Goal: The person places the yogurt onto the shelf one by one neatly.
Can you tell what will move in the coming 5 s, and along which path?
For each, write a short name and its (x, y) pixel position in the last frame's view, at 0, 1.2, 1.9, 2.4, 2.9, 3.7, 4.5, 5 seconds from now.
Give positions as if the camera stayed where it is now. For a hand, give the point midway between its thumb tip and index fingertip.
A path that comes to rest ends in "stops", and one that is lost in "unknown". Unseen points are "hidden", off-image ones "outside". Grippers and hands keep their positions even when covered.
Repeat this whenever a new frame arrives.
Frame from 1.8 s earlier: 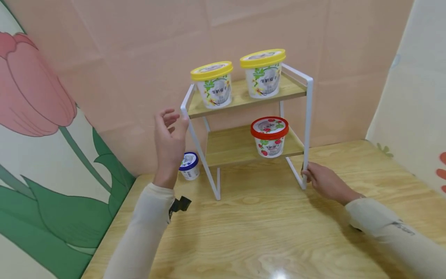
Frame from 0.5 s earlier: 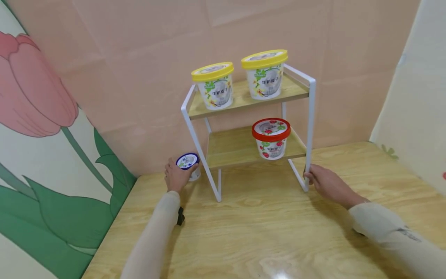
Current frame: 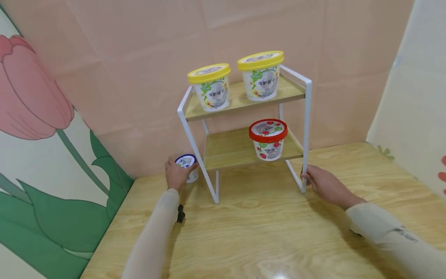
yogurt cup with blue lid: (187, 168) (187, 171) (188, 172) (188, 174) (188, 177) (190, 182) (192, 187) (193, 191)
left hand: (192, 160) (192, 164) (195, 167) (195, 169) (196, 172) (197, 177) (198, 182) (201, 186)

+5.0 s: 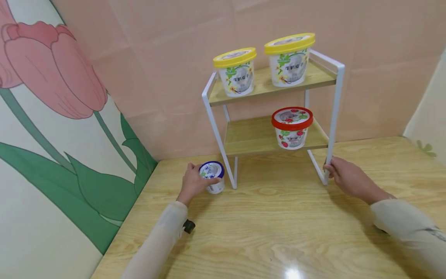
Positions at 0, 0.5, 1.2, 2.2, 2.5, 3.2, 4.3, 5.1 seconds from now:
yogurt cup with blue lid: (213, 177) (214, 180) (216, 183) stops
left hand: (220, 173) (220, 175) (221, 176) (226, 171) (227, 175) (225, 180) (226, 178) (220, 179)

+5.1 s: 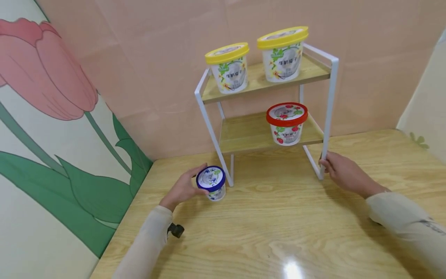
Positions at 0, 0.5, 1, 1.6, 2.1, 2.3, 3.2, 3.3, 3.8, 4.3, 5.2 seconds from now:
yogurt cup with blue lid: (212, 183) (213, 183) (212, 181) (222, 190) (227, 188) (227, 186) (225, 177) (226, 176) (230, 172) (232, 172) (239, 165)
left hand: (216, 178) (213, 176) (216, 180) (227, 188) (231, 185) (230, 184) (230, 174) (230, 172) (235, 168) (237, 168) (243, 160)

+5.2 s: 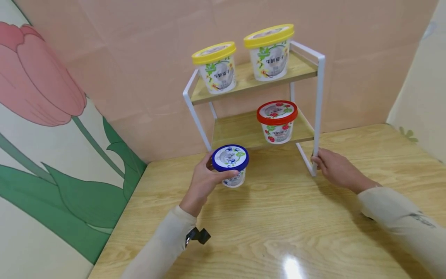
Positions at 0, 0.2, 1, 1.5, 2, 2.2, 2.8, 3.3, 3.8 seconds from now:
yogurt cup with blue lid: (231, 165) (232, 160) (234, 149) (234, 145) (234, 142) (234, 140) (234, 134) (232, 130) (233, 130)
left hand: (235, 160) (237, 155) (237, 141) (236, 136) (235, 133) (236, 133) (235, 128) stops

